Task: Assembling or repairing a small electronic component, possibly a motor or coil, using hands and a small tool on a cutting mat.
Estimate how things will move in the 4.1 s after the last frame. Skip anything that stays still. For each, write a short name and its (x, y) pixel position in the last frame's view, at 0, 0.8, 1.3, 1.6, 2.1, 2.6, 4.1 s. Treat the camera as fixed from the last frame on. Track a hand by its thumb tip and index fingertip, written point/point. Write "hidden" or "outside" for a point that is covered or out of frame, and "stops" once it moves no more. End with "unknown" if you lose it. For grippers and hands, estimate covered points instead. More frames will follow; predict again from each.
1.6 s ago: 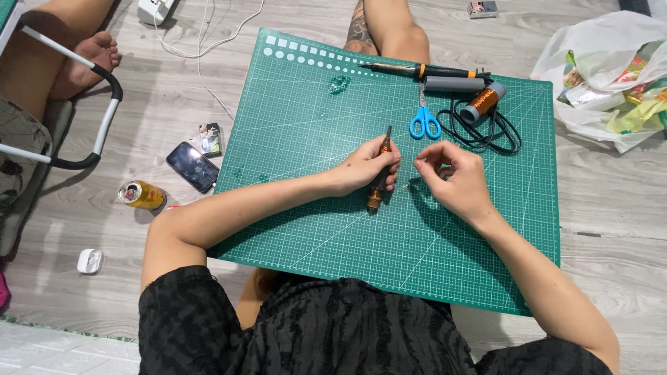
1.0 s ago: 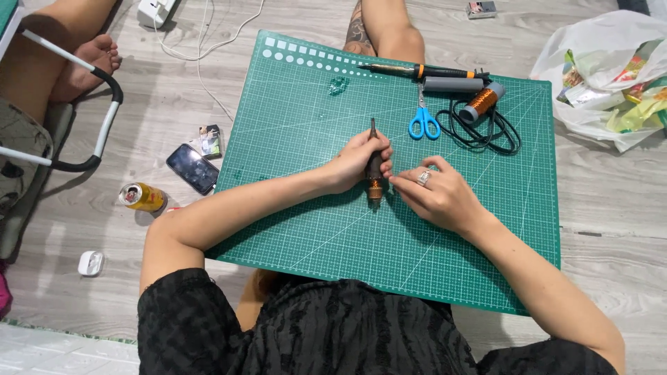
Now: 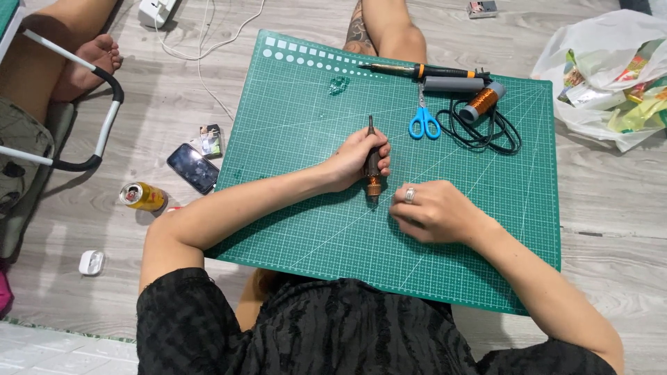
right hand: (393, 211)/(400, 214) (423, 172)/(434, 177) (400, 181)/(397, 173) (400, 195)/(393, 203) (450, 174)/(444, 183) (423, 187)/(409, 178) (443, 186)/(411, 175)

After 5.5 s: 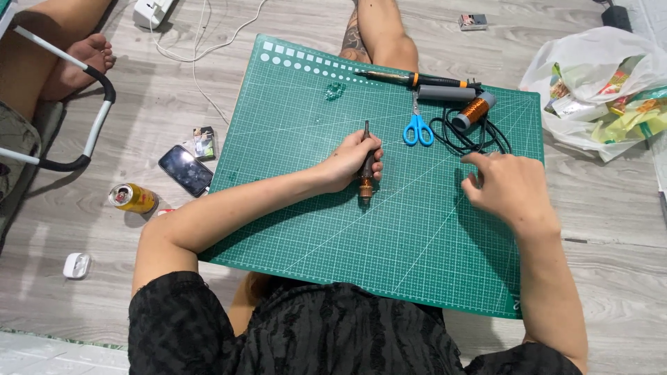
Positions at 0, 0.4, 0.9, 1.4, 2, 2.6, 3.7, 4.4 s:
right hand: (471, 177)/(470, 158) (410, 191)/(400, 179) (385, 205)/(376, 216) (471, 188)/(460, 191) (465, 171)/(454, 162) (390, 199)/(383, 201) (499, 174)/(500, 172) (390, 195)/(390, 196)

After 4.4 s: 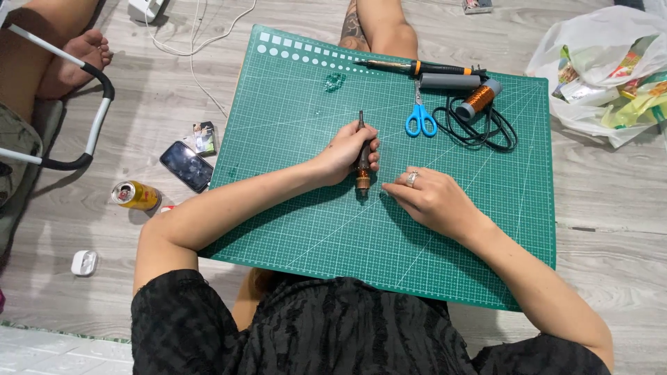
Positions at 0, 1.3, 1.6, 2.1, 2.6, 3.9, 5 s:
black and orange precision screwdriver: (363, 154) (335, 135) (330, 127) (333, 136) (353, 167) (376, 183) (380, 180)
left hand: (372, 129)/(374, 132) (354, 117)/(350, 121) (347, 108)/(345, 112) (353, 118)/(349, 123) (370, 162)/(372, 165) (381, 202)/(392, 182) (392, 186)/(400, 168)
right hand: (391, 189)/(391, 189) (500, 171)/(481, 173) (506, 162)/(520, 141) (484, 162)/(482, 150) (397, 174)/(390, 169) (407, 173)/(402, 169) (408, 176)/(404, 178)

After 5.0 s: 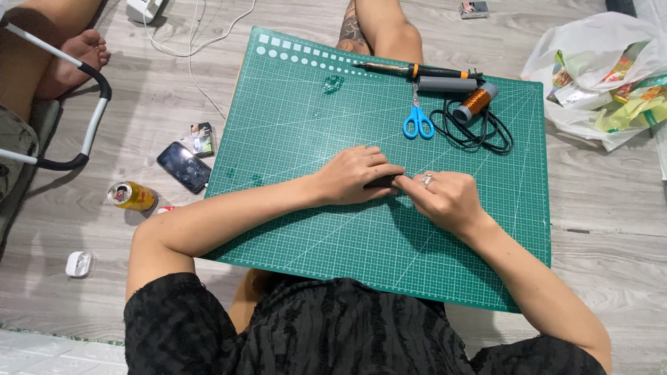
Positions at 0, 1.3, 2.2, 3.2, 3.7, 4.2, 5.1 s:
black and orange precision screwdriver: (379, 181) (386, 174) (389, 186) (387, 172) (389, 185) (387, 181) (390, 170)
left hand: (391, 187)/(399, 170) (396, 184)/(400, 163) (397, 197)/(407, 180) (399, 182)/(402, 161) (399, 197)/(408, 172) (401, 187)/(409, 171) (400, 176)/(406, 165)
right hand: (408, 177)/(403, 180) (414, 172)/(404, 166) (419, 176)/(408, 172) (418, 178)/(415, 180) (424, 166)/(423, 170) (413, 176)/(416, 179) (409, 171)/(412, 171)

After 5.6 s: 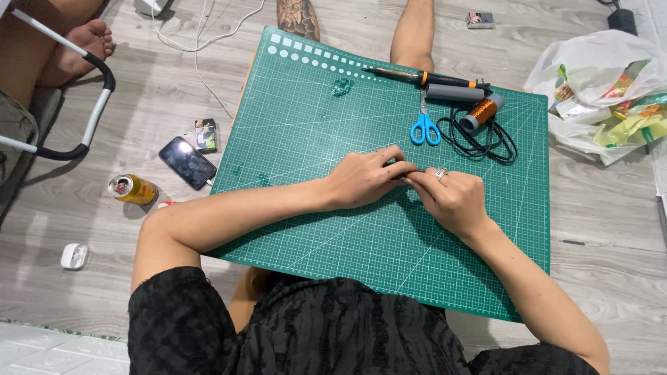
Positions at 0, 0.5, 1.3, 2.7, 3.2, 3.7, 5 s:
black and orange precision screwdriver: (394, 174) (394, 174) (394, 173) (391, 165) (393, 189) stops
left hand: (404, 180)/(411, 168) (405, 179)/(410, 169) (404, 179)/(409, 168) (403, 168)/(412, 151) (405, 194)/(420, 182) (403, 202)/(415, 180) (402, 203)/(416, 180)
right hand: (414, 175)/(417, 177) (414, 174)/(417, 176) (413, 175)/(417, 177) (433, 177)/(412, 168) (426, 180)/(418, 173) stops

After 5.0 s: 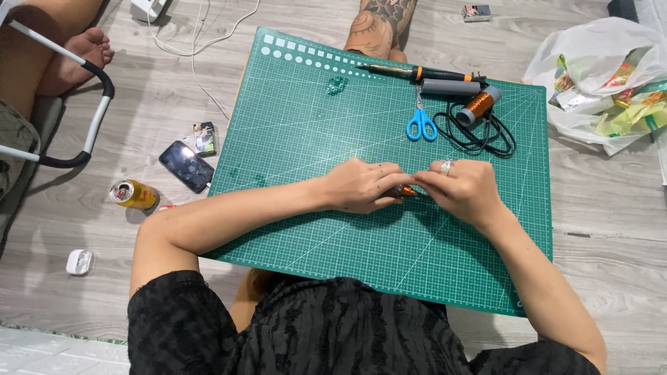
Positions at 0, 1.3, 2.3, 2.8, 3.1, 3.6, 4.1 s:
black and orange precision screwdriver: (392, 190) (388, 198) (390, 186) (384, 168) (381, 157) (388, 172) (389, 201)
left hand: (399, 200)/(412, 177) (403, 208)/(412, 195) (403, 192)/(402, 180) (399, 169)/(398, 163) (396, 160)/(392, 147) (401, 180)/(400, 164) (402, 210)/(409, 196)
right hand: (420, 173)/(420, 175) (418, 174)/(414, 171) (424, 181)/(432, 185) (413, 184)/(423, 189) (409, 179)/(415, 182) (417, 176)/(415, 176) (421, 173)/(420, 170)

